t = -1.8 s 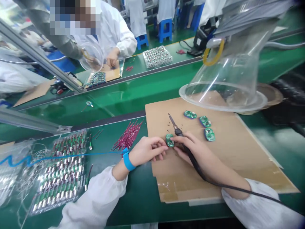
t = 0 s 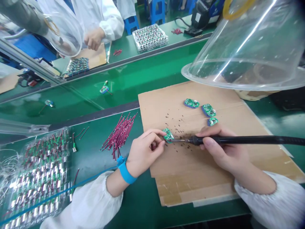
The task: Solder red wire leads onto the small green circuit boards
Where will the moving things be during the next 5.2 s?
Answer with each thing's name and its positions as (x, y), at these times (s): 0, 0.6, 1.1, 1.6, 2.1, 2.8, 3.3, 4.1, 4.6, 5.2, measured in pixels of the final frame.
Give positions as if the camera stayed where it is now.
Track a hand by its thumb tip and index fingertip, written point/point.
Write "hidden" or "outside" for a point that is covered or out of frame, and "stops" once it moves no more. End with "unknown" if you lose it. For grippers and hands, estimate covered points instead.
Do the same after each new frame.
black soldering iron: (210, 140) (209, 140) (208, 141) (208, 139) (222, 130) (178, 143) (179, 140) (192, 139) (193, 139) (219, 130)
small green circuit board: (168, 135) (168, 135) (168, 135) (168, 135) (168, 136) (166, 141) (166, 142) (172, 141) (174, 139) (169, 140)
red wire lead: hidden hidden hidden hidden hidden (159, 133) (160, 132) (164, 127) (165, 128) (162, 126)
small silver and green wired component: hidden hidden hidden hidden hidden hidden (88, 164) (160, 147) (160, 149) (155, 141)
left hand: (162, 143)/(161, 147) (161, 143)/(160, 147) (160, 143)/(160, 148) (160, 143)/(160, 147) (161, 142)/(160, 147) (97, 148)/(100, 147) (84, 169)/(90, 167) (169, 143)/(170, 142) (173, 146)/(173, 146) (164, 137)/(163, 139)
right hand: (201, 138)/(198, 137) (199, 139)/(197, 137) (199, 139)/(198, 138) (198, 138)/(195, 136) (221, 126)/(215, 127) (173, 145)/(165, 141) (172, 148)/(166, 140) (178, 143)/(177, 142) (180, 142)/(179, 145) (204, 131)/(207, 115)

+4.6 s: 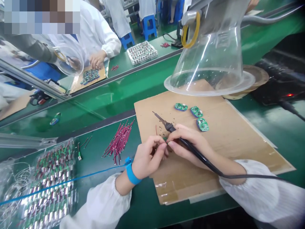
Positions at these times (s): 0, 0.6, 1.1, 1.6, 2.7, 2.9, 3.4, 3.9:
black soldering iron: (180, 138) (201, 128) (207, 133) (205, 135) (204, 138) (207, 136) (209, 132) (210, 135)
small silver and green wired component: (154, 150) (150, 144) (156, 144) (155, 145) (154, 144) stops
left hand: (165, 146)/(165, 146) (158, 140)/(158, 141) (162, 143)/(162, 145) (161, 143)/(160, 145) (162, 142)/(160, 145) (162, 142)/(160, 145) (162, 143)/(160, 144) (163, 146)/(162, 147)
right hand: (170, 142)/(169, 144) (190, 130)/(190, 117) (198, 130)/(200, 134) (194, 134)/(197, 137) (194, 138)/(197, 137) (198, 134)/(199, 136) (201, 128)/(202, 132) (202, 132)/(202, 134)

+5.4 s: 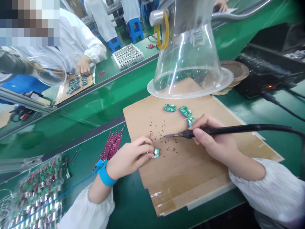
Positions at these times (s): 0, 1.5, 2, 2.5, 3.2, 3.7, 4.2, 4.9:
black soldering iron: (202, 132) (197, 133) (195, 135) (195, 136) (194, 135) (194, 136) (194, 136) (204, 127)
small green circuit board: (155, 153) (150, 146) stops
red wire lead: (151, 135) (143, 131) stops
left hand: (152, 155)/(153, 158) (147, 145)/(147, 148) (148, 147)/(147, 149) (148, 146)/(147, 149) (148, 146)/(147, 149) (148, 147)/(148, 149) (148, 146)/(148, 149) (147, 143)/(146, 146)
right hand: (193, 129)/(193, 132) (188, 130)/(190, 133) (185, 134)/(188, 136) (184, 135)/(186, 136) (185, 133)/(187, 135) (183, 135)/(186, 135) (185, 134)/(186, 135) (194, 124)/(197, 122)

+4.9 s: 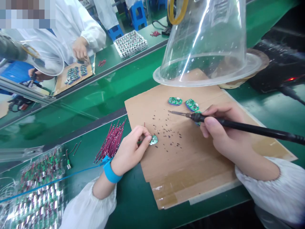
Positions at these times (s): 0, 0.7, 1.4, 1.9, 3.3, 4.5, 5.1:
black soldering iron: (215, 121) (217, 114) (210, 120) (207, 126) (202, 137) stops
small green circuit board: (152, 140) (152, 144) (152, 144) (159, 145) stops
red wire lead: (144, 125) hidden hidden hidden (154, 127) stops
small silver and green wired component: (141, 141) (141, 143) (141, 145) (149, 146) stops
left hand: (149, 137)/(148, 140) (149, 137)/(148, 139) (160, 150)/(153, 139) (158, 145)/(159, 142) (157, 146)/(157, 148) stops
right hand: (204, 118)/(207, 115) (206, 115)/(201, 115) (194, 127)/(194, 118) (193, 127)/(186, 119) (191, 139)/(190, 137) stops

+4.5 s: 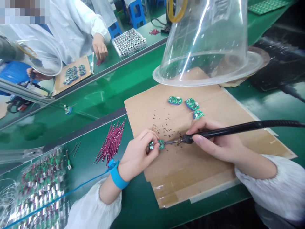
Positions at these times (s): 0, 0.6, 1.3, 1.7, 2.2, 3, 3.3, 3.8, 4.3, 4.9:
black soldering iron: (202, 135) (202, 135) (206, 124) (203, 124) (202, 126) (201, 126) (201, 126) (211, 121) (207, 132) (203, 135)
right hand: (191, 137)/(190, 135) (192, 136)/(191, 135) (195, 122)/(194, 121) (193, 123)/(192, 121) (190, 125)/(190, 124) (189, 127)/(188, 123) (190, 128)/(188, 123) (202, 121)/(201, 113) (200, 129)/(199, 133) (193, 133)/(194, 135)

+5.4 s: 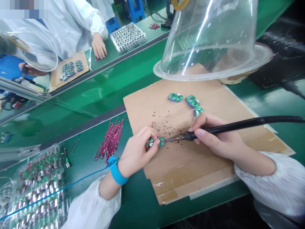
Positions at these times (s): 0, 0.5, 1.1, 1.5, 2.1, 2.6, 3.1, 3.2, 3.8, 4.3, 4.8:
black soldering iron: (204, 132) (204, 133) (208, 130) (210, 127) (211, 125) (211, 111) (193, 121) (198, 120) (187, 131) (169, 139) (164, 138)
small green circuit board: (159, 142) (159, 142) (159, 142) (159, 143) (159, 158) (25, 103) stops
small green circuit board: (198, 112) (198, 112) (198, 112) (198, 112) (198, 112) (198, 112) (198, 112) (198, 112) (183, 131) (160, 143) (159, 142)
small silver and green wired component: (150, 142) (150, 142) (150, 143) (150, 144) (153, 159) (11, 114) stops
red wire lead: hidden hidden hidden hidden hidden hidden hidden hidden (107, 128) (99, 126) (99, 122)
left hand: (157, 141)/(157, 143) (157, 141)/(157, 143) (158, 141)/(156, 143) (157, 141)/(156, 144) (156, 160)/(159, 155) (82, 121)/(82, 120) (113, 130)/(110, 137) (111, 131)/(107, 137) (107, 129)/(106, 133) (101, 125)/(102, 127) (99, 129)/(102, 124)
right hand: (194, 131)/(195, 133) (192, 132)/(194, 134) (197, 126)/(200, 130) (200, 123)/(200, 126) (200, 121)/(200, 125) (205, 115)/(198, 111) (187, 127)/(181, 119) (190, 125)/(184, 118) (187, 136)/(175, 132) (169, 142)/(154, 138) (160, 145)/(148, 137)

